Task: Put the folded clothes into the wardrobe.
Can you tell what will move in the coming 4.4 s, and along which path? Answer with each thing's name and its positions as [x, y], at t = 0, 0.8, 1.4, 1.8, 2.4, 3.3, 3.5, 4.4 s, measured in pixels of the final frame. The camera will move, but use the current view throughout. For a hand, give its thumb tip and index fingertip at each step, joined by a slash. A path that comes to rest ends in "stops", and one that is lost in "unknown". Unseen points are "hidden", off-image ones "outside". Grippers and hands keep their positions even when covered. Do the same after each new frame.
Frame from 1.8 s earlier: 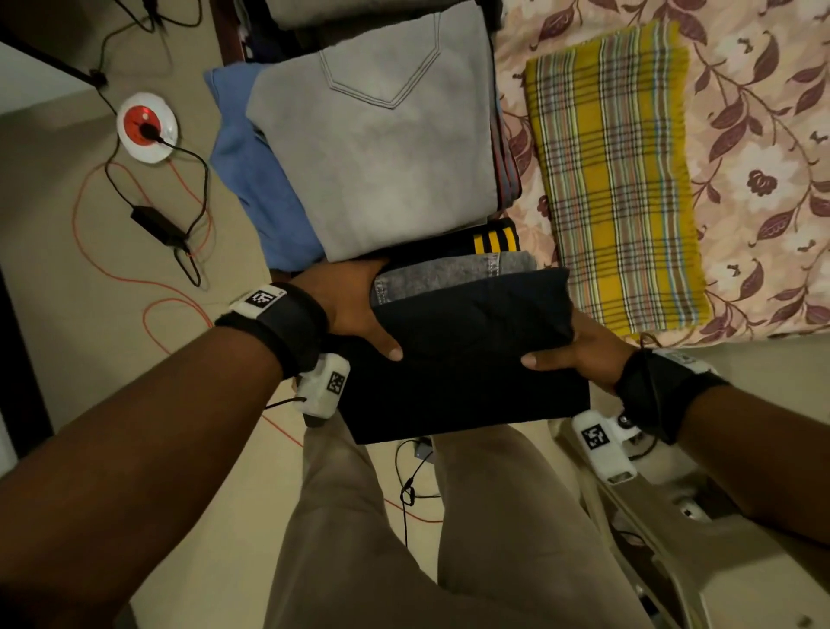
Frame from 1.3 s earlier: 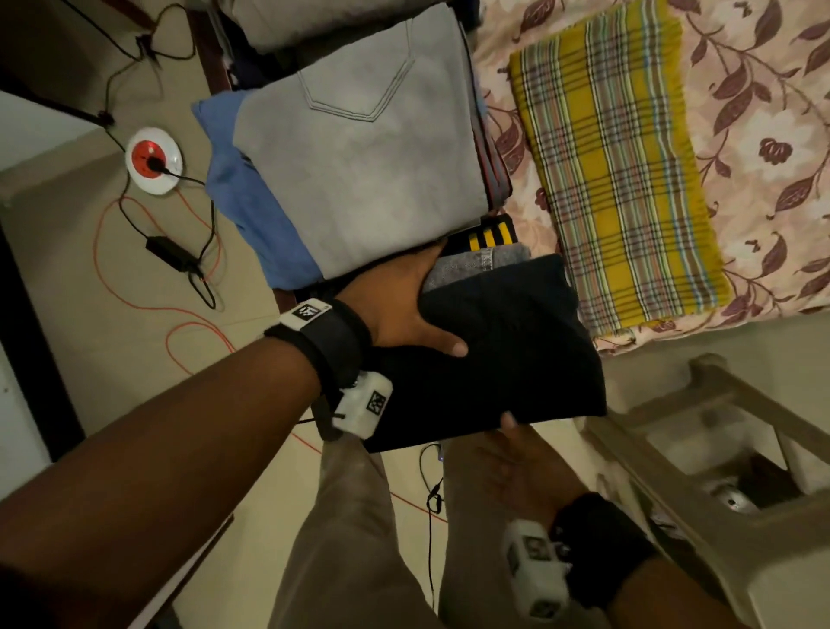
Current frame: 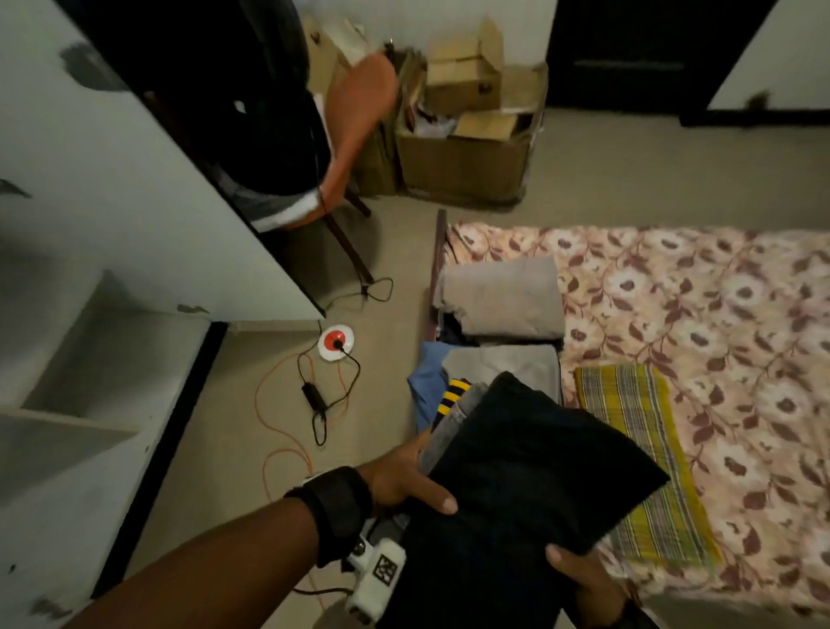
stack of folded black clothes with yellow stripes: [519, 493] outside outside outside outside outside outside hidden
left hand: [464, 504]/[470, 426] outside outside outside outside outside outside [75, 384]/[89, 382]
right hand: [533, 579]/[528, 515] outside outside outside outside outside outside [147, 403]/[188, 388]

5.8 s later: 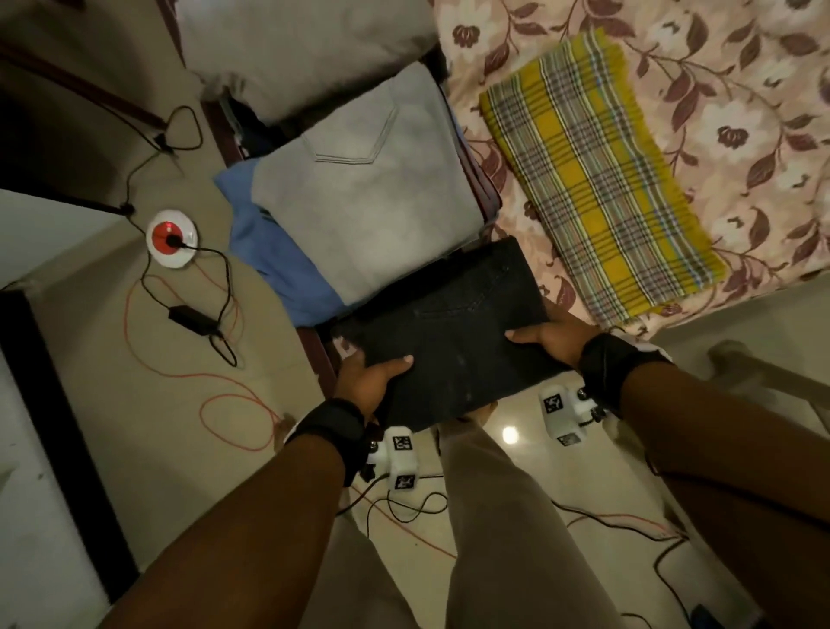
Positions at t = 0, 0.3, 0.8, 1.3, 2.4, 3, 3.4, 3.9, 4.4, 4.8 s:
folded charcoal jeans: [447, 335] [429, 411] outside hidden hidden hidden hidden hidden hidden hidden
left hand: [412, 354]/[392, 342] [389, 416]/[373, 380] outside unknown
right hand: [499, 331]/[509, 305] [510, 398]/[515, 357] outside unknown

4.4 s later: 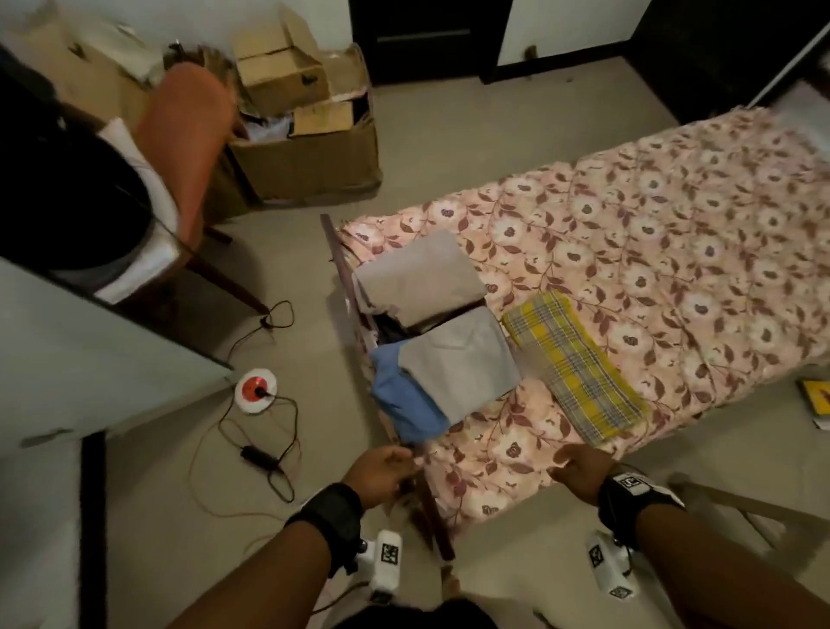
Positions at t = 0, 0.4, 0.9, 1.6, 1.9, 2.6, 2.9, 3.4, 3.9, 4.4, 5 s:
stack of folded light grey and blue jeans: [445, 372] [451, 361] [446, 366] [459, 367] [517, 405] [521, 390] [513, 398] [526, 389] [334, 471] hidden hidden
left hand: [427, 460]/[415, 474] [471, 379]/[426, 347] [462, 391]/[409, 359] [469, 383]/[428, 347] [484, 397]/[430, 378] [504, 402]/[494, 409] [484, 420]/[483, 422] [505, 411]/[484, 412] [308, 540]/[301, 505] unknown
right hand: [543, 473]/[552, 466] [494, 359]/[512, 344] [484, 373]/[497, 358] [497, 373]/[498, 357] [558, 422]/[555, 402] [575, 402]/[553, 408] [565, 413]/[549, 413] [585, 396]/[563, 395] [426, 427]/[404, 390] outside unknown

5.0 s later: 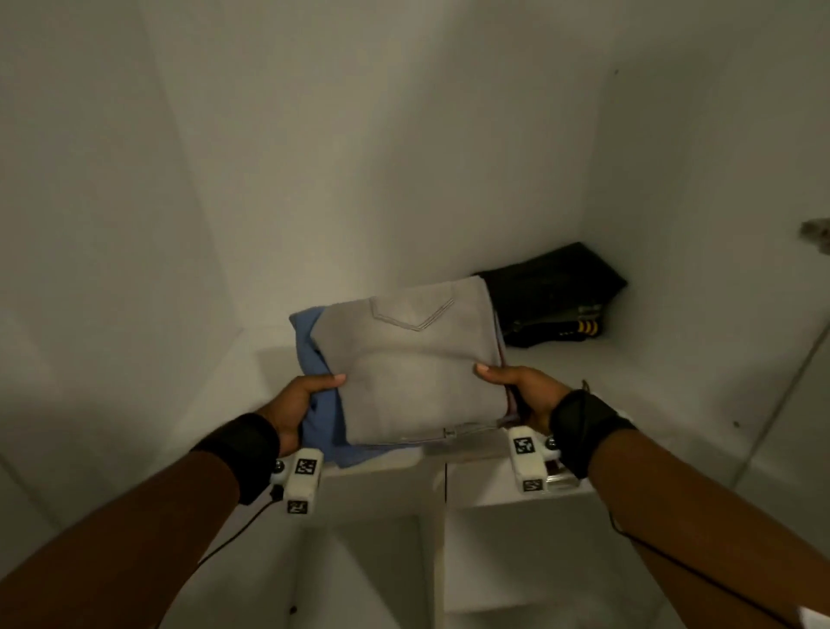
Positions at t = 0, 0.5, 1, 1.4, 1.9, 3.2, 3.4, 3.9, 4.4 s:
stack of folded light grey and blue jeans: [402, 370] [400, 377] [403, 343] [401, 318] stops
left hand: [351, 381]/[358, 383] [397, 399]/[377, 308] [386, 383]/[405, 324] [399, 354]/[409, 299] [555, 494]/[557, 434] unknown
right hand: [471, 374]/[471, 378] [434, 419]/[434, 338] [436, 381]/[424, 321] [441, 351]/[428, 302] [550, 462]/[576, 422] unknown

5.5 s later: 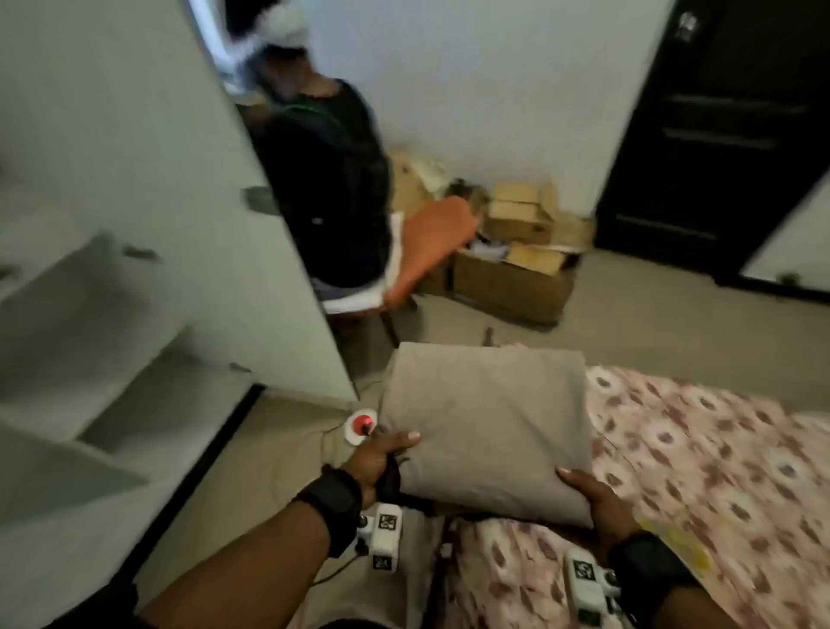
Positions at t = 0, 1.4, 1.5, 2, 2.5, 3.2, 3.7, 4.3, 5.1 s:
stack of folded beige trousers: [490, 431] [91, 344] [78, 334] [91, 348] [79, 340] stops
yellow plaid cloth: [681, 545] [681, 545] [681, 545] [681, 545] [681, 545] [681, 545] [681, 545] outside outside
left hand: [424, 442]/[422, 429] [79, 378]/[89, 384] [73, 372]/[77, 371] [58, 378]/[23, 397] [72, 385]/[73, 387] [303, 541]/[304, 531] [532, 622]/[532, 608] [681, 580]/[655, 528] [588, 562]/[565, 509]
right hand: [548, 466]/[545, 472] [145, 317]/[148, 323] [129, 307]/[132, 308] [127, 316]/[149, 314] [125, 375]/[149, 361] [382, 597]/[417, 590] outside outside outside

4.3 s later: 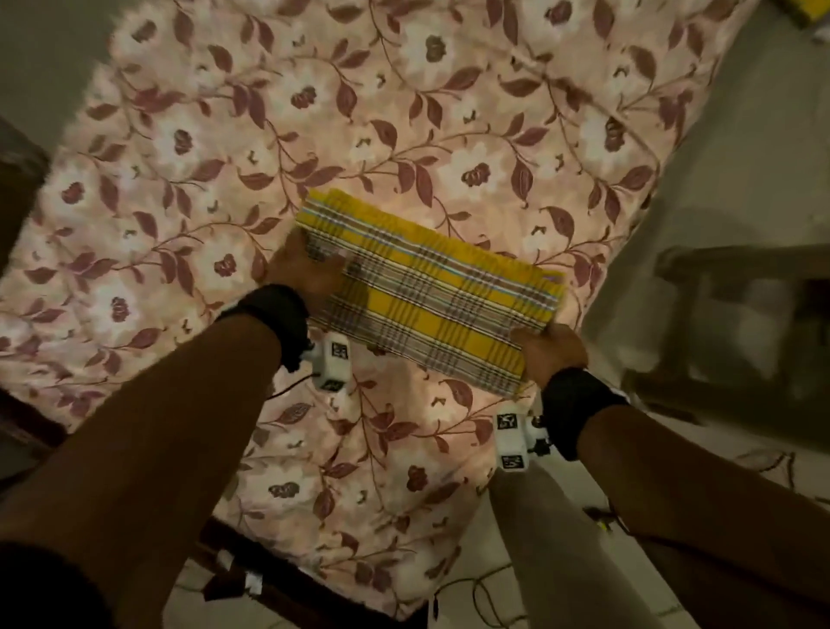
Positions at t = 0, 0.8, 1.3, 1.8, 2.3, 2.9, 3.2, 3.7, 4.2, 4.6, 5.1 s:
yellow plaid cloth: [428, 292] [330, 510] hidden hidden hidden hidden hidden hidden hidden hidden hidden
left hand: [354, 252]/[303, 236] [153, 581]/[112, 508] unknown
right hand: [508, 335]/[516, 334] [462, 421]/[449, 387] unknown

